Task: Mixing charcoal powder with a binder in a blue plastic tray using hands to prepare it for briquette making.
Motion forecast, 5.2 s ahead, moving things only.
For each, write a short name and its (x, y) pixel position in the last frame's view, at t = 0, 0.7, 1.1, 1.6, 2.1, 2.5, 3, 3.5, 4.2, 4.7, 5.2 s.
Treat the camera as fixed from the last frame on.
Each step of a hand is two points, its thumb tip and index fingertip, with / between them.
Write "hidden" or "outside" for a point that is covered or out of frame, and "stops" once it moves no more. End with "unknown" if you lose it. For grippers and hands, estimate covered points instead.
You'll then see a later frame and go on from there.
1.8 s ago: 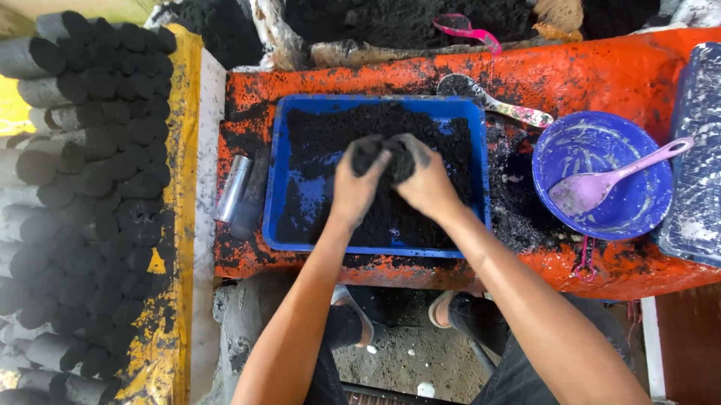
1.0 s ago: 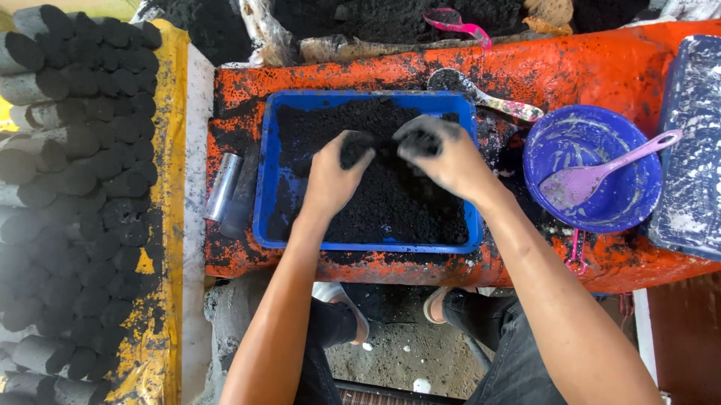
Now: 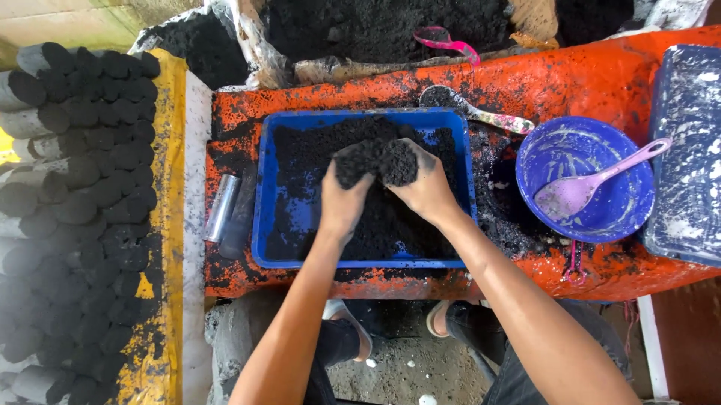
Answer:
left hand: (375, 173)/(361, 150) (350, 179)/(341, 172) (350, 171)/(317, 135) (385, 162)/(364, 147) (359, 151)/(354, 160) (354, 158)/(351, 176) (343, 181)/(326, 147) (349, 177)/(338, 152) (347, 198)/(342, 165) (364, 206)/(367, 174) (396, 190)/(339, 153)
right hand: (381, 168)/(384, 152) (404, 194)/(399, 173) (389, 238)/(405, 146) (364, 179)/(360, 158) (385, 179)/(384, 155) (389, 182)/(389, 167) (423, 161)/(417, 134) (406, 164)/(411, 149) (422, 200)/(414, 166) (407, 199)/(399, 185) (364, 241)/(376, 155)

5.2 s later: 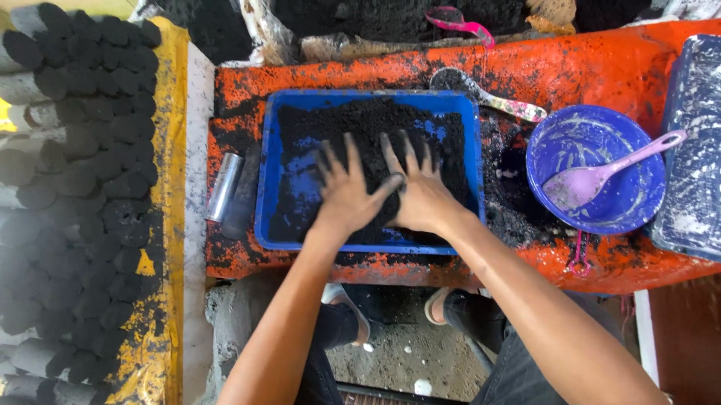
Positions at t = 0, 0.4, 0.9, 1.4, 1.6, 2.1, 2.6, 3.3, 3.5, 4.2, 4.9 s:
black charcoal powder mixture: (374, 163) (380, 157) (383, 168) (383, 166) (385, 159) (375, 167) (383, 173) (383, 174) (386, 175) (383, 172) (376, 154)
left hand: (406, 174)/(347, 135) (377, 142)/(366, 115) (362, 149)/(357, 144) (400, 213)/(350, 163) (411, 191)/(380, 139) (351, 169)/(353, 168) (350, 168)/(349, 154) (370, 154)/(349, 136) (369, 159)/(363, 146) (355, 159)/(352, 144) (414, 175)/(364, 129)
right hand: (370, 226)/(385, 139) (385, 159)/(382, 130) (417, 180)/(413, 160) (414, 245)/(425, 160) (381, 208)/(397, 144) (401, 166)/(405, 170) (406, 163)/(408, 146) (414, 159)/(414, 151) (418, 157)/(417, 147) (431, 151)/(423, 137) (376, 203)/(389, 131)

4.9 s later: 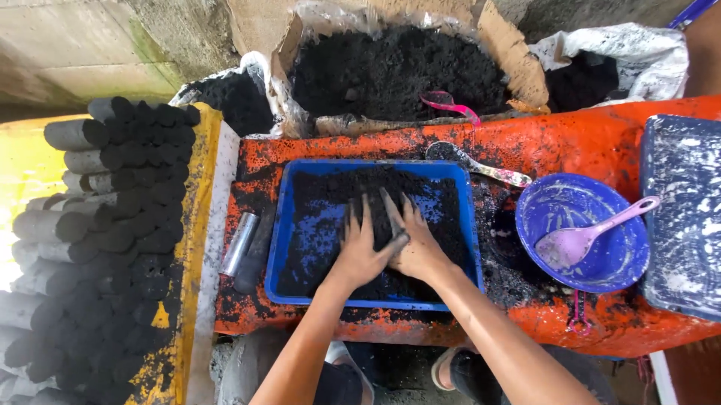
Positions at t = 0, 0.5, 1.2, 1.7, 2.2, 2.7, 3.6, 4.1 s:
black charcoal powder mixture: (377, 216) (379, 223) (382, 232) (379, 234) (384, 223) (377, 228) (380, 232) (382, 232)
left hand: (411, 235)/(367, 195) (364, 208)/(362, 210) (354, 221)/(347, 201) (353, 221)/(337, 196) (428, 249)/(377, 190) (365, 189)/(356, 192) (367, 201)/(366, 231) (362, 207)/(357, 217)
right hand: (378, 260)/(389, 196) (399, 221)/(397, 201) (411, 217)/(412, 213) (405, 222)/(406, 215) (374, 254)/(387, 207) (393, 221)/(394, 189) (406, 217)/(414, 227) (413, 207)/(414, 215)

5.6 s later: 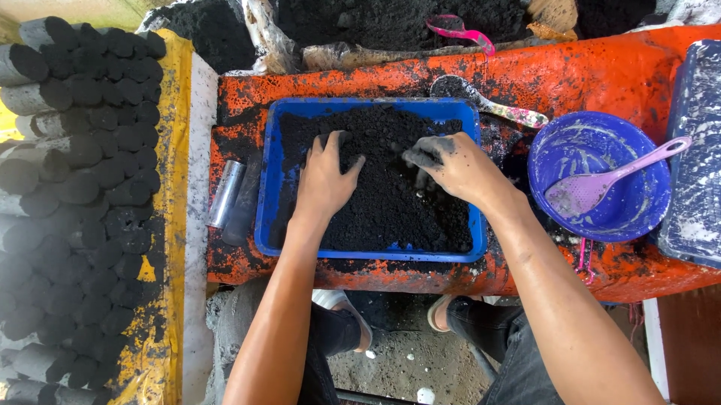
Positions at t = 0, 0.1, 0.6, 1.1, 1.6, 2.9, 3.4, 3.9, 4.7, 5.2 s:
left hand: (362, 159)/(344, 135) (361, 158)/(345, 136) (361, 162)/(343, 137) (368, 166)/(361, 144) (374, 184)/(375, 162) (365, 157)/(362, 151) (370, 168)/(359, 161) (371, 167)/(365, 151) (380, 157)/(356, 125) (369, 161)/(357, 144)
right hand: (412, 157)/(409, 160) (411, 161)/(410, 161) (410, 184)/(416, 183) (400, 162)/(400, 143) (418, 163)/(419, 146) (430, 176)/(433, 152) (429, 177)/(433, 154) (427, 176)/(432, 154) (389, 164)/(392, 137) (404, 162)/(411, 149)

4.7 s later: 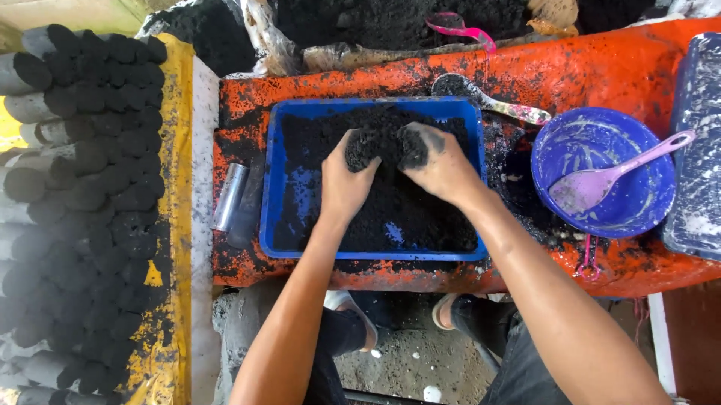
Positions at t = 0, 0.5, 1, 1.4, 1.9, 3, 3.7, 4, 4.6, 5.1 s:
black charcoal powder mixture: (381, 166) (385, 174) (387, 177) (386, 178) (391, 176) (390, 170) (385, 174) (385, 175) (394, 174) (395, 177)
left hand: (384, 157)/(359, 125) (373, 162)/(361, 145) (375, 163)/(365, 143) (373, 168)/(366, 152) (382, 169)/(377, 165) (406, 220)/(388, 137) (372, 200)/(379, 150) (371, 196)/(375, 149) (380, 202)/(403, 155) (377, 183)/(378, 155)
right hand: (393, 165)/(395, 137) (409, 162)/(415, 149) (419, 160)/(419, 149) (408, 162)/(417, 170) (413, 155)/(414, 153) (371, 206)/(391, 137) (415, 206)/(407, 160) (411, 194)/(413, 165) (430, 202)/(416, 168) (424, 171)/(423, 158)

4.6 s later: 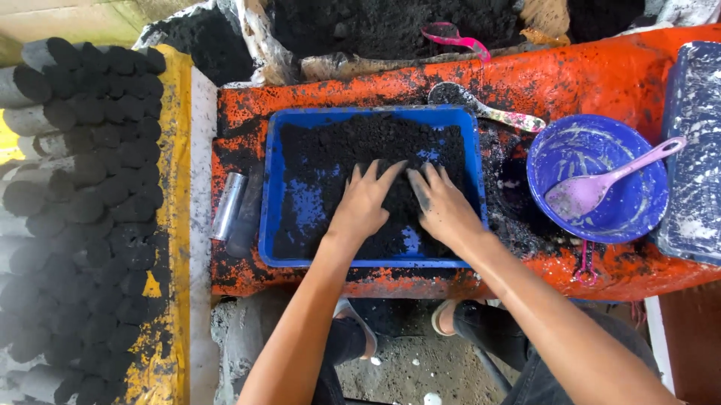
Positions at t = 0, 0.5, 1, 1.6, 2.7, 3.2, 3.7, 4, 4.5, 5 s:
black charcoal powder mixture: (392, 182) (392, 185) (396, 182) (388, 183) (389, 186) (391, 187) (382, 189) (383, 168) (388, 167) (384, 191)
left hand: (378, 210)/(401, 163) (375, 191)/(376, 163) (383, 187)/(375, 148) (375, 168)/(368, 189) (381, 183)/(374, 165) (376, 185)/(369, 167) (395, 215)/(337, 173) (410, 181)/(365, 134) (384, 178)/(374, 137) (355, 216)/(335, 156)
right hand: (427, 210)/(413, 176) (421, 179)/(420, 166) (414, 162)/(417, 157) (396, 178)/(400, 164) (415, 170)/(411, 155) (423, 190)/(428, 173) (393, 258)/(421, 178) (369, 203)/(396, 141) (385, 175)/(397, 143) (414, 198)/(413, 156)

